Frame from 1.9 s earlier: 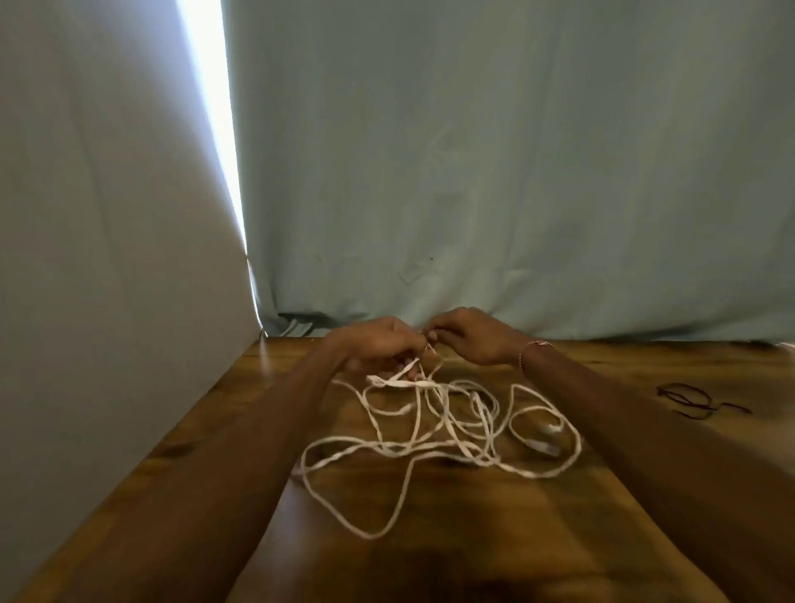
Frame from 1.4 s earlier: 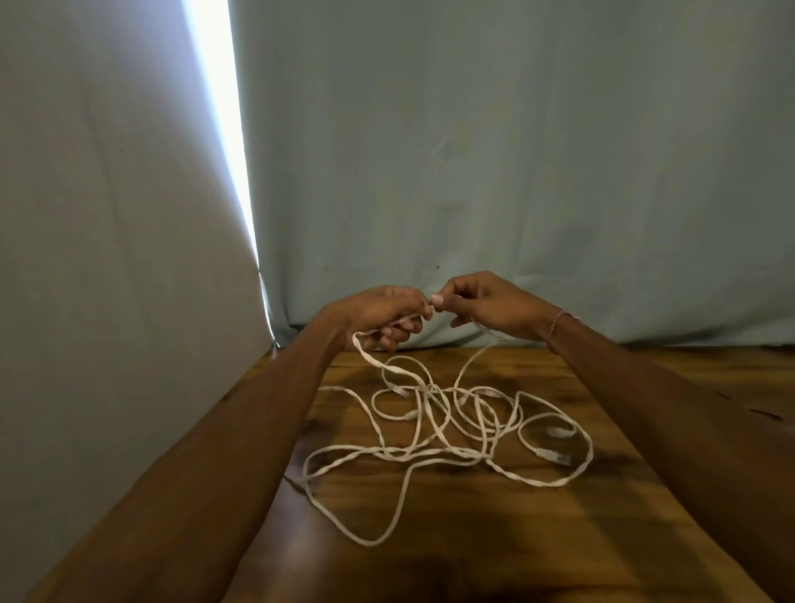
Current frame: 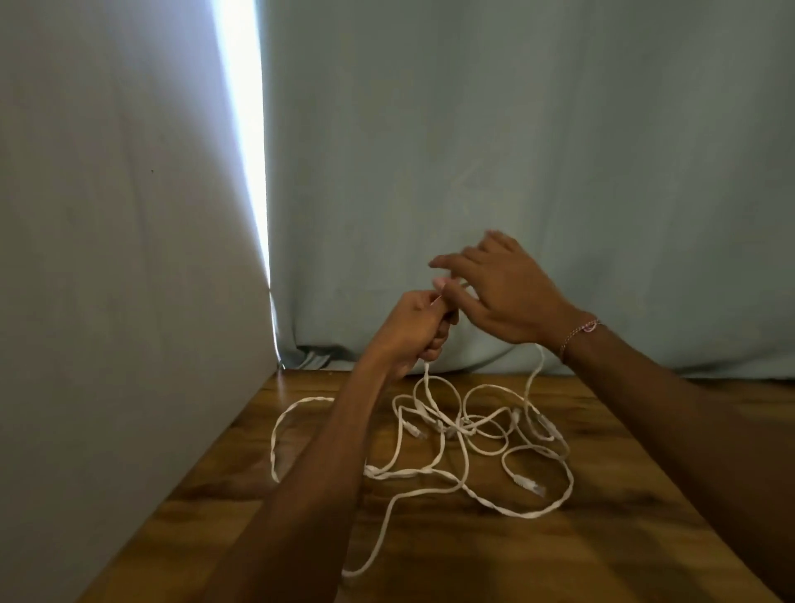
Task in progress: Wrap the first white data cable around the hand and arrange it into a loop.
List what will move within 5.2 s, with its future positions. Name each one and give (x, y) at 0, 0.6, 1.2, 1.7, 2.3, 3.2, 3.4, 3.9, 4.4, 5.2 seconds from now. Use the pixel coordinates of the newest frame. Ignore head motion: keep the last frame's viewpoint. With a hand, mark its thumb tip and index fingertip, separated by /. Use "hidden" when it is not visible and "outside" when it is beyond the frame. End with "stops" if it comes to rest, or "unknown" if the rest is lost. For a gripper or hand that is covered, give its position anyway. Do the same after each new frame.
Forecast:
white twisted data cable: (453, 404) (499, 396) (524, 358) (501, 370) (500, 367) (487, 360) (484, 348) (496, 369) (485, 368) (505, 358)
left hand: (451, 287)/(450, 320) (475, 291)/(479, 322) (480, 303)/(485, 327) (484, 297)/(488, 322) (484, 287)/(491, 317) (455, 254)/(480, 281) (444, 243)/(496, 280) (482, 242)/(544, 260) (469, 259)/(496, 254) (480, 270)/(493, 261)
right hand: (442, 278)/(440, 271) (466, 266)/(459, 266) (463, 269)/(451, 250) (520, 219)/(515, 243) (513, 210)/(507, 249) (478, 236)/(468, 245) (489, 244)/(487, 272) (493, 311)/(494, 299) (471, 363)/(458, 308) (496, 314)/(483, 286)

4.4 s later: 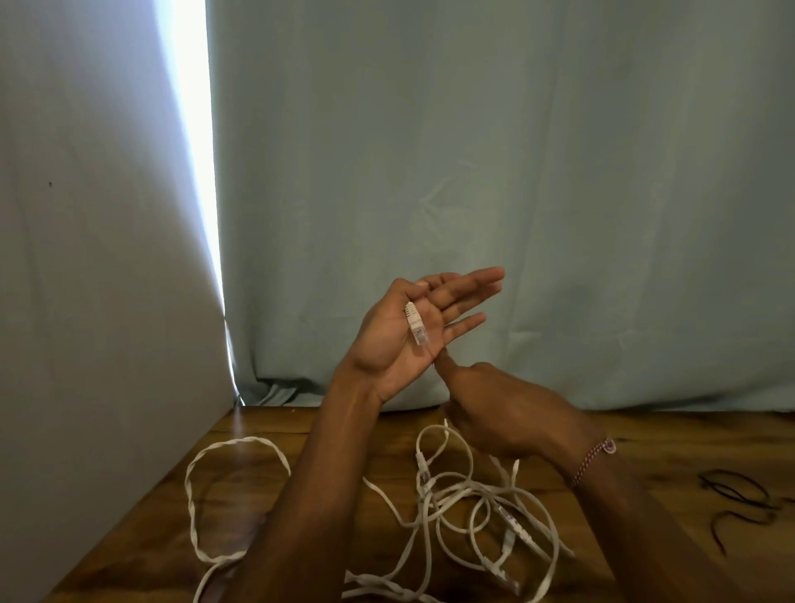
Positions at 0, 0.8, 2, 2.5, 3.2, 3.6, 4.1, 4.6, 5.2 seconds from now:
white twisted data cable: (453, 416) (473, 408) (497, 420) (464, 397) (466, 385) (482, 387) (491, 361) (484, 366) (432, 363)
left hand: (432, 285)/(464, 280) (445, 299)/(461, 287) (475, 273)/(465, 326) (426, 268)/(461, 262) (421, 269)/(452, 273) (434, 261)/(502, 320) (420, 251)/(492, 365) (469, 286)/(495, 320) (411, 255)/(439, 260)
right hand: (438, 409)/(425, 341) (460, 354)/(443, 320) (479, 325)/(453, 313) (460, 390)/(424, 327) (449, 326)/(449, 287) (477, 285)/(485, 272) (472, 294)/(478, 288) (473, 311)/(445, 285) (452, 412)/(448, 418)

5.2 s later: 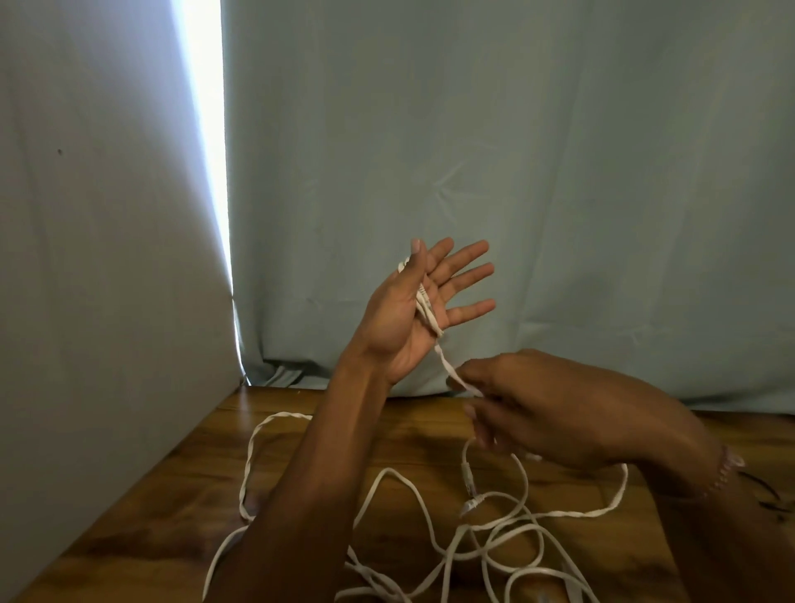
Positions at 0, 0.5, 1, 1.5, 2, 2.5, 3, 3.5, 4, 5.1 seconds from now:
white twisted data cable: (441, 348) (464, 320) (469, 302) (453, 298) (432, 307) (426, 302) (441, 303) (447, 314) (454, 323) (421, 308)
left hand: (423, 237)/(451, 244) (457, 247)/(491, 267) (432, 232)/(534, 302) (438, 226)/(538, 308) (458, 249)/(467, 208) (442, 246)/(418, 195) (455, 239)/(437, 202) (433, 241)/(513, 296) (441, 243)/(503, 359) (428, 244)/(416, 217)
right hand: (460, 397)/(455, 404) (469, 305)/(481, 275) (526, 261)/(534, 243) (478, 318)/(461, 261) (446, 370)/(423, 355) (455, 364)/(428, 347) (458, 309)/(455, 277) (505, 282)/(468, 267) (521, 297)/(470, 238) (465, 332)/(443, 307)

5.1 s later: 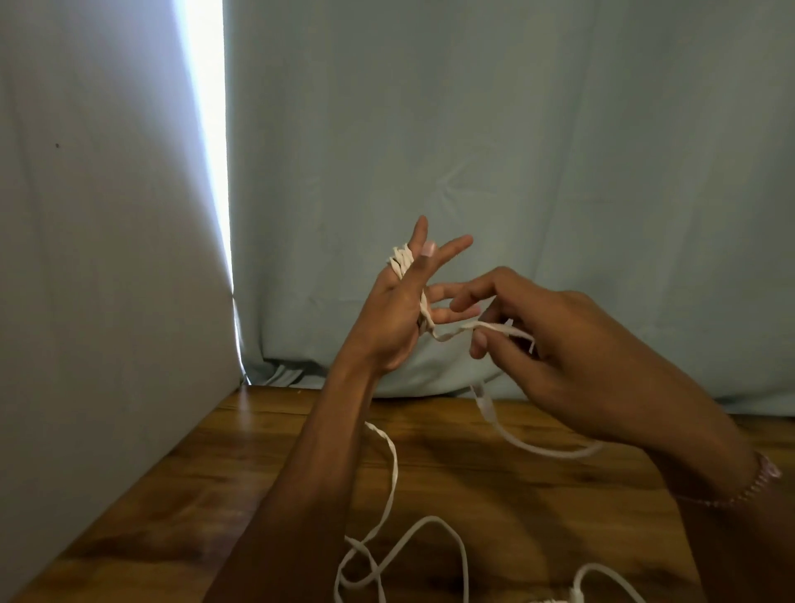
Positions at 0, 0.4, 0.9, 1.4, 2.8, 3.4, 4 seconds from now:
white twisted data cable: (426, 308) (467, 309) (483, 318) (461, 300) (426, 283) (476, 302) (495, 312)
left hand: (433, 242)/(420, 215) (474, 253)/(498, 289) (460, 242)/(554, 312) (484, 244)/(548, 289) (454, 259)/(444, 226) (451, 243)/(534, 320) (496, 256)/(498, 343)
right hand: (471, 333)/(449, 307) (489, 300)/(488, 282) (559, 260)/(549, 228) (513, 306)/(487, 272) (445, 335)/(430, 349) (490, 280)/(482, 281) (500, 279)/(502, 230)

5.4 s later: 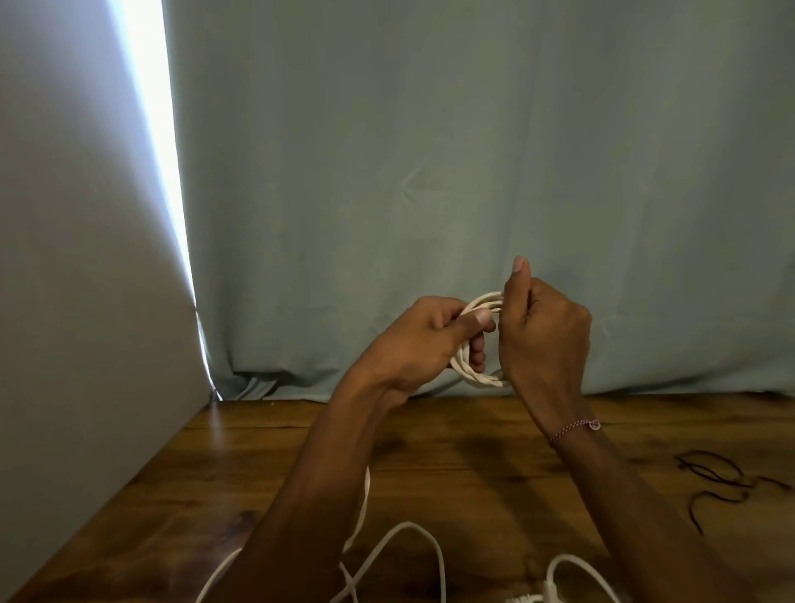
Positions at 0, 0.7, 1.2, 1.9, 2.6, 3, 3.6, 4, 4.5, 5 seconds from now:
white twisted data cable: (486, 339) (484, 327) (461, 330) (456, 321) (447, 336) (447, 327) (439, 326) (447, 323) (458, 320) (461, 323)
left hand: (483, 311)/(490, 337) (472, 280)/(477, 311) (444, 274)/(441, 312) (455, 291)/(451, 301) (453, 271)/(446, 328) (446, 278)/(443, 317) (436, 276)/(431, 311) (447, 266)/(439, 314) (453, 271)/(462, 314) (453, 278)/(465, 309)
right hand: (521, 261)/(509, 320) (513, 253)/(495, 312) (490, 268)/(462, 316) (459, 315)/(452, 306) (445, 281)/(436, 329) (442, 284)/(436, 318) (449, 279)/(426, 308) (462, 265)/(432, 295) (476, 268)/(452, 306) (482, 263)/(466, 312)

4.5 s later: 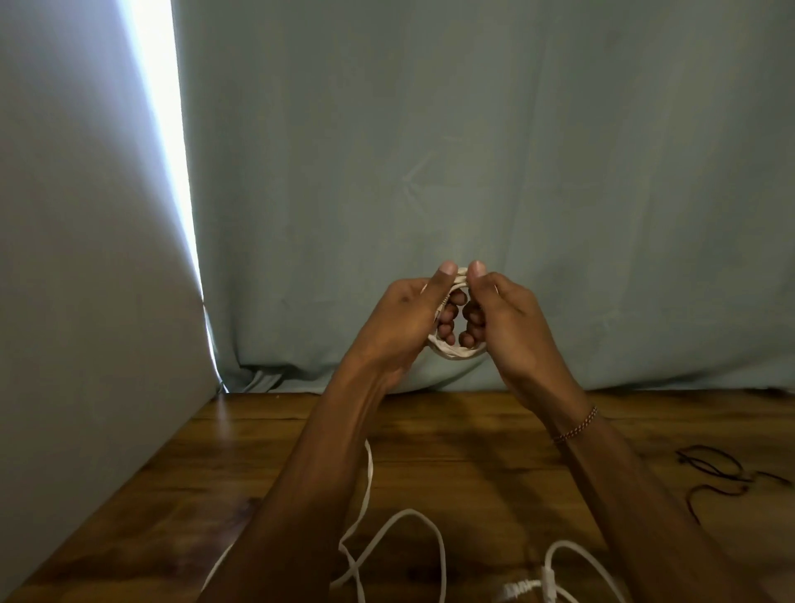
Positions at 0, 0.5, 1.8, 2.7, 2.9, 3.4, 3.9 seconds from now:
white twisted data cable: (460, 313) (462, 316) (513, 366) (482, 372) (483, 372) (492, 366) (529, 377)
left hand: (455, 265)/(464, 307) (455, 271)/(467, 302) (504, 293)/(518, 350) (491, 305)/(495, 339) (488, 307)/(478, 345) (484, 298)/(488, 343) (499, 316)/(510, 358)
right hand: (478, 262)/(454, 300) (483, 257)/(468, 305) (510, 305)/(512, 322) (507, 298)/(483, 319) (501, 311)/(472, 309) (516, 299)/(483, 311) (594, 280)/(521, 314)

